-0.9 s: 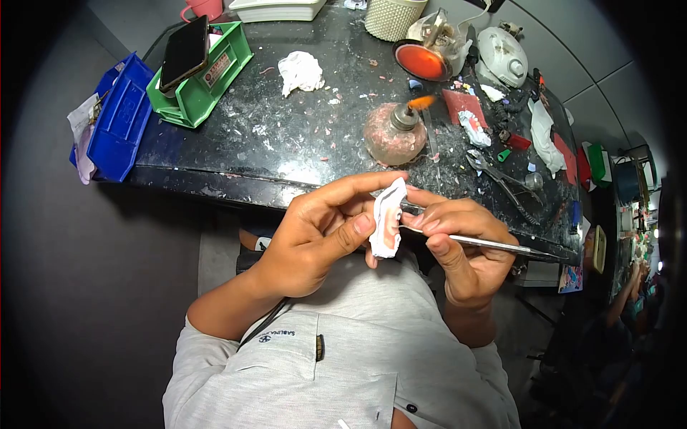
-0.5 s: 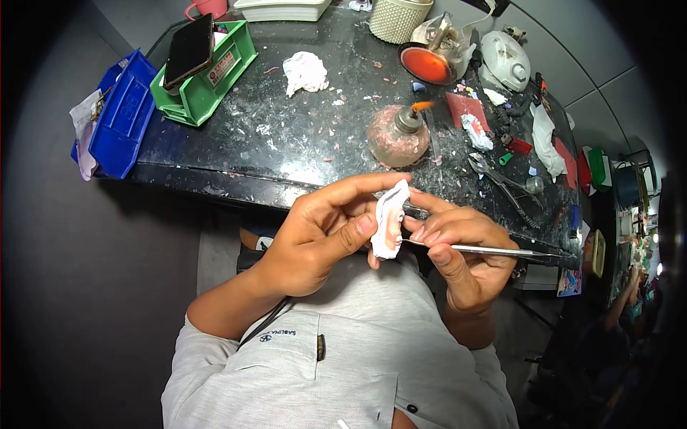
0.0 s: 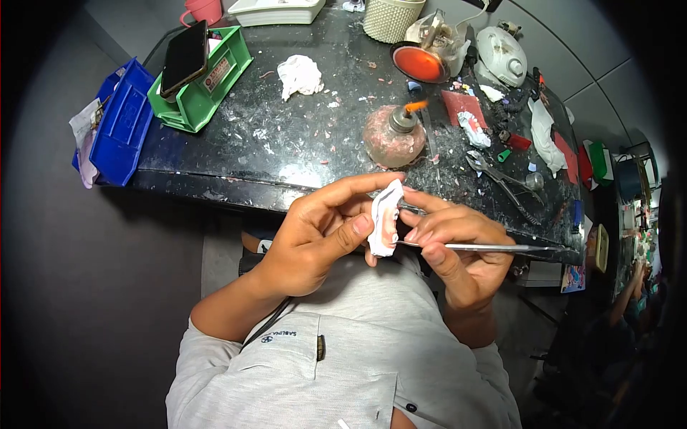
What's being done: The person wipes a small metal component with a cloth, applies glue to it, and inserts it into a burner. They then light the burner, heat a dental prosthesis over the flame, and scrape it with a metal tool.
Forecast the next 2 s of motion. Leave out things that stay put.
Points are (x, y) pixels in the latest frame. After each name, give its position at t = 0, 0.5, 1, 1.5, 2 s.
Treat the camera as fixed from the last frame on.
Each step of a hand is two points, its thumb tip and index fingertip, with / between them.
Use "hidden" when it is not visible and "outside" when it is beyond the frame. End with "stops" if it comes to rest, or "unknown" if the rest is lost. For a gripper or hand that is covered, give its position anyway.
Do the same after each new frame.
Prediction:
white dental cast with pink wax denture: (385, 220) (369, 81) (410, 97) (400, 87) (348, 124)
thin metal carving tool: (481, 248) (527, 229) (523, 240) (522, 237) (519, 233)
left hand: (374, 218)/(393, 177) (365, 96)/(360, 52) (390, 107)/(426, 78) (396, 101)/(385, 55) (332, 125)/(329, 97)
right hand: (431, 241)/(430, 235) (494, 204)/(492, 203) (484, 214)/(490, 212) (481, 214)/(486, 213) (478, 212)/(481, 212)

